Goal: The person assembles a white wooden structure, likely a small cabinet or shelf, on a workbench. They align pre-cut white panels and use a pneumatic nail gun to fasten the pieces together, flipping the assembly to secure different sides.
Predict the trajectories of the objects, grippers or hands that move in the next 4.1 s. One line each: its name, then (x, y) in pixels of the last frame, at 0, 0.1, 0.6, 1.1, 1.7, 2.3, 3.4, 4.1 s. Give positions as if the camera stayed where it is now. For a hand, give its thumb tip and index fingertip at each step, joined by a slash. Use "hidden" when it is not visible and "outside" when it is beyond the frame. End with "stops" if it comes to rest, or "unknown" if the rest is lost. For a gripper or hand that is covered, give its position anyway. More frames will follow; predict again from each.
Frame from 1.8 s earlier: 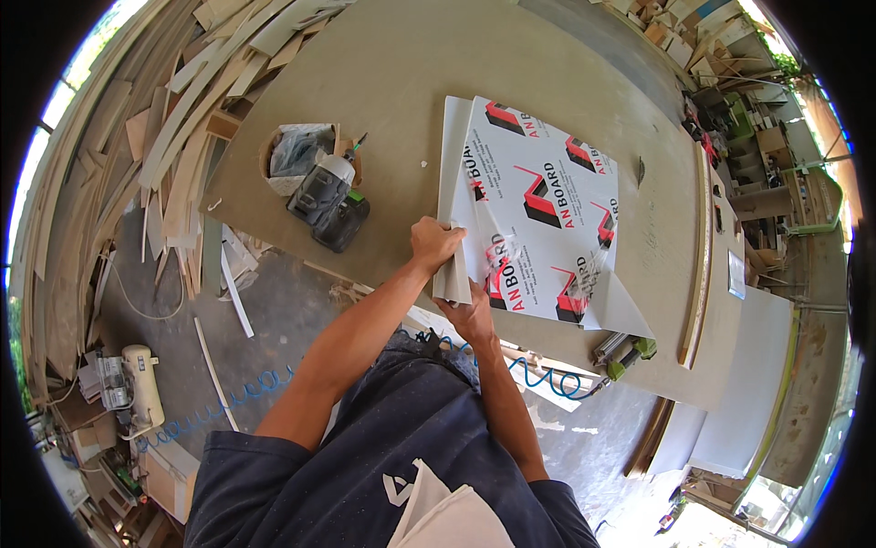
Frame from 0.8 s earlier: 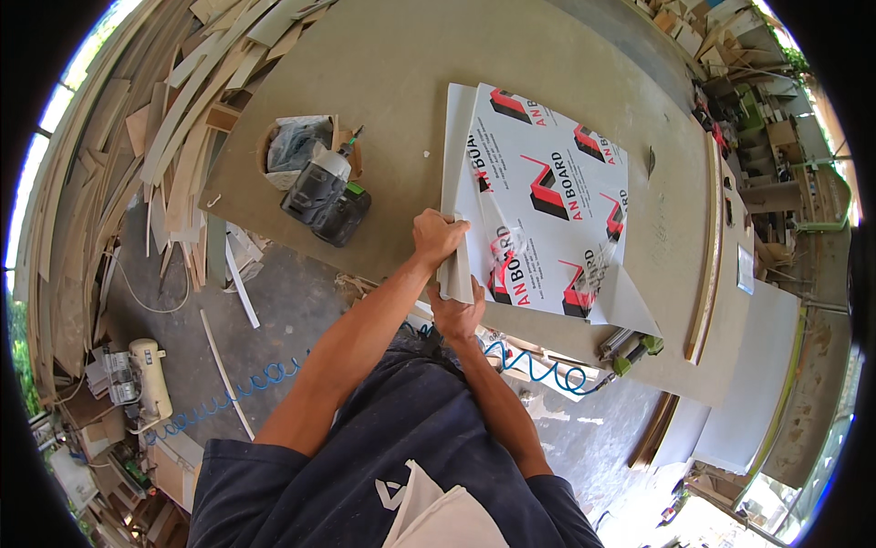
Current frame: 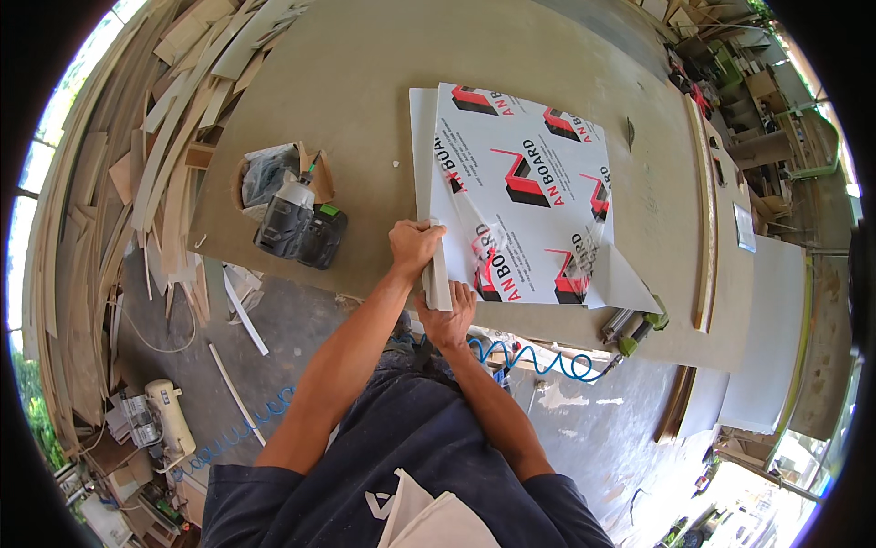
green pneumatic nail gun: (635, 327) (635, 327) (635, 327) (635, 327) (635, 327) (635, 327) (628, 320) (658, 281)
right hand: (427, 293)/(439, 289) (426, 293)/(440, 291) (434, 304)/(438, 288) (431, 304)/(437, 292) (427, 305)/(437, 291) (420, 294)/(432, 290) (623, 329)/(624, 336) (647, 300)/(653, 273)

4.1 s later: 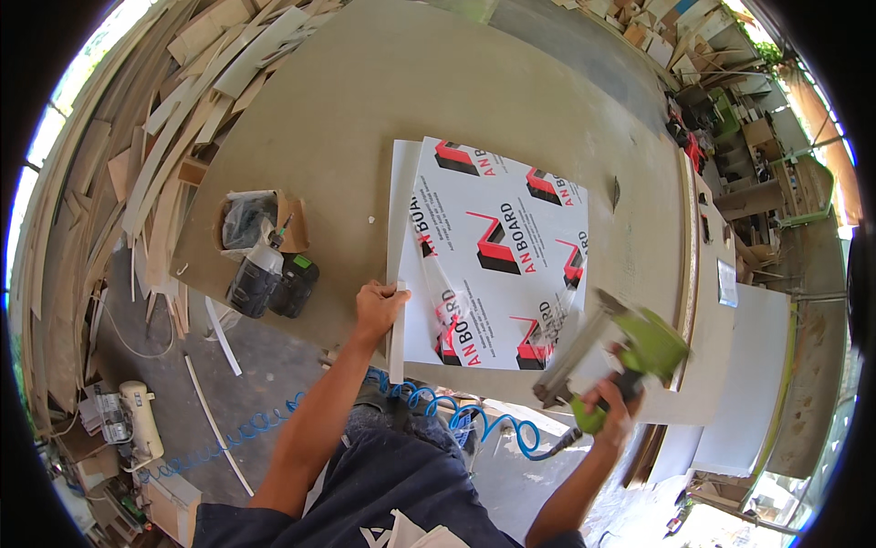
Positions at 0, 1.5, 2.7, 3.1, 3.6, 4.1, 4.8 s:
white wooden panel assembly: (493, 258) (487, 234) (487, 235) (491, 227) (487, 254) (485, 274) (487, 296)
green pneumatic nail gun: (619, 359) (444, 269) (444, 267) (456, 268) (524, 373) (473, 438) (396, 457)
left hand: (406, 294)/(401, 290) (417, 297)/(407, 299) (415, 296)/(406, 301) (416, 296)/(405, 301) (388, 324)/(387, 295) (384, 360)/(395, 295) (390, 345)/(402, 286)
right hand: (602, 381)/(614, 352) (465, 299)/(455, 288) (462, 295)/(454, 283) (475, 299)/(468, 283) (512, 404)/(519, 404) (445, 451)/(451, 447) (379, 466)/(382, 459)

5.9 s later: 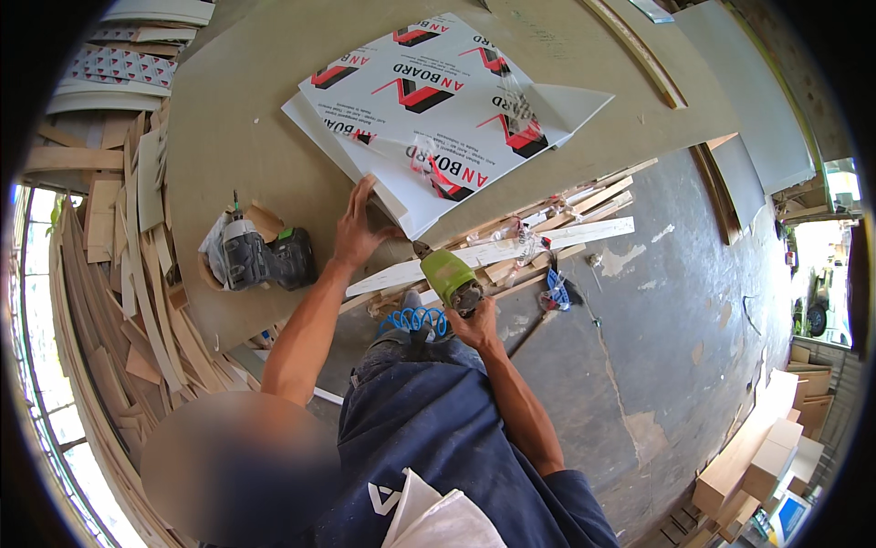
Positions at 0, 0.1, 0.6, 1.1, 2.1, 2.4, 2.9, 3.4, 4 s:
green pneumatic nail gun: (449, 279) (448, 277) (445, 274) (447, 273) (452, 270) (450, 270) (481, 283) (530, 270) (633, 216)
left hand: (401, 231)/(369, 177) (402, 231)/(370, 177) (401, 233)/(370, 178) (400, 232)/(372, 179) (398, 231)/(374, 178) (408, 244)/(372, 178) (411, 237)/(368, 180) (414, 235)/(373, 182) (419, 244)/(377, 211)
right hand: (449, 308)/(453, 305) (447, 306)/(451, 303) (442, 302)/(449, 301) (446, 302)/(449, 290) (452, 299)/(452, 287) (451, 301)/(454, 294) (475, 304)/(475, 298) (513, 287)/(516, 289) (638, 210)/(633, 213)

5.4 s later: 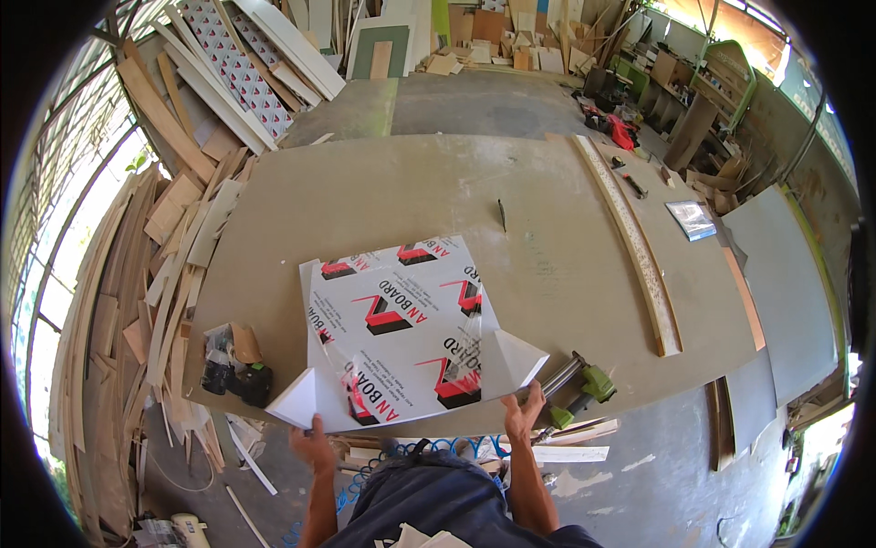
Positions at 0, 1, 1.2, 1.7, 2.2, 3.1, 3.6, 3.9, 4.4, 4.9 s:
white wooden panel assembly: (400, 333) (396, 268) (418, 267) (466, 302) (484, 309) (476, 308) (465, 309) stops
green pneumatic nail gun: (576, 388) (576, 388) (576, 388) (564, 389) (547, 395) (468, 371) (465, 359) (467, 359) stops
left hand: (315, 417)/(306, 417) (414, 227)/(391, 155) (521, 209)/(512, 144) (497, 255)/(549, 211) (485, 254)/(528, 201) (498, 257)/(553, 189) (492, 256)/(551, 191) (491, 255)/(551, 191) (499, 268)/(554, 196) (497, 266)/(557, 197)
right hand: (504, 399)/(524, 379) (508, 230)/(531, 205) (504, 295)/(514, 275) (558, 400)/(567, 414) (536, 412)/(544, 403) (465, 418)/(520, 365) (462, 407)/(512, 359) (463, 407)/(513, 359) (464, 408)/(516, 359) (468, 410)/(522, 361)

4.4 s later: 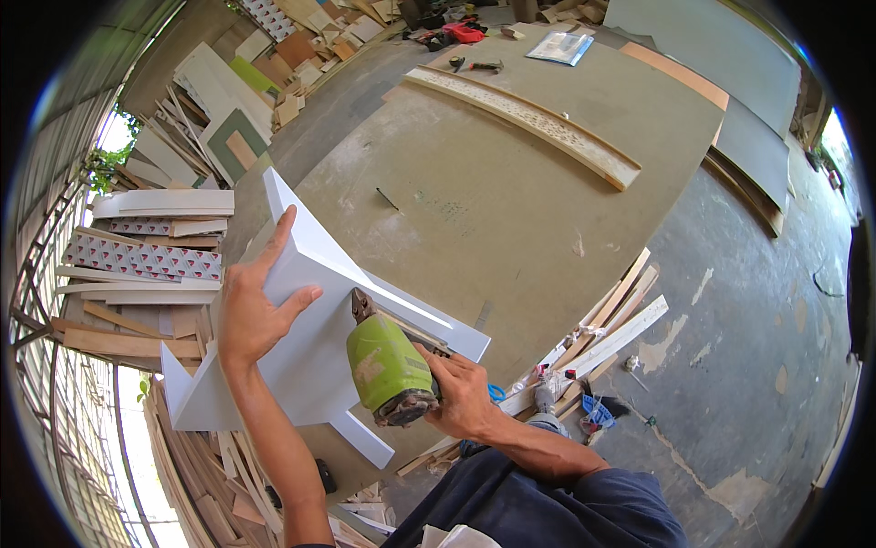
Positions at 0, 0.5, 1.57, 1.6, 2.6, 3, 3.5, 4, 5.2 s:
white wooden panel assembly: (309, 349) (308, 350) (307, 356) (307, 356) (304, 371) (301, 375) (303, 377) (302, 351) (246, 413)
green pneumatic nail gun: (391, 364) (391, 366) (381, 370) (381, 369) (368, 395) (362, 398) (370, 399) (426, 396) (329, 477)
left hand: (315, 295)/(294, 208) (313, 295)/(295, 208) (309, 301)/(296, 212) (309, 302)/(296, 213) (313, 314)/(303, 218) (313, 316)/(304, 221) (314, 312)/(306, 220) (285, 326)/(260, 248) (221, 424)/(192, 406)
right hand: (418, 403)/(411, 340) (419, 404)/(412, 340) (414, 403)/(407, 339) (414, 403)/(408, 339) (408, 413)/(400, 343) (405, 414)/(398, 350) (411, 411)/(404, 349) (452, 420)/(451, 396) (379, 472)/(377, 471)

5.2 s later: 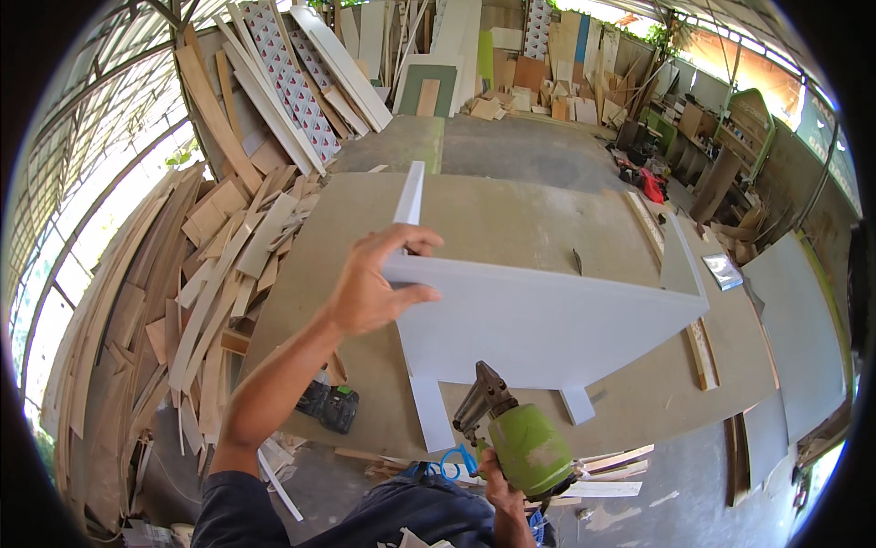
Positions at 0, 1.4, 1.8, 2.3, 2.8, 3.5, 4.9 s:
white wooden panel assembly: (527, 322) (516, 343) (515, 336) stops
green pneumatic nail gun: (517, 438) (496, 439) (483, 434) (476, 436) (470, 435) (464, 433) (447, 396)
left hand: (441, 296)/(434, 246) (415, 322)/(444, 304) (415, 317)/(446, 290) (412, 310)/(449, 286) (413, 294)/(455, 284) (411, 286)/(456, 280) (409, 278)/(447, 263)
right hand: (482, 458)/(481, 456) (450, 463)/(454, 459) (450, 515)/(458, 507) (444, 522)/(456, 510) (429, 491)/(445, 473) (410, 471)/(429, 448) (412, 435)/(425, 416)

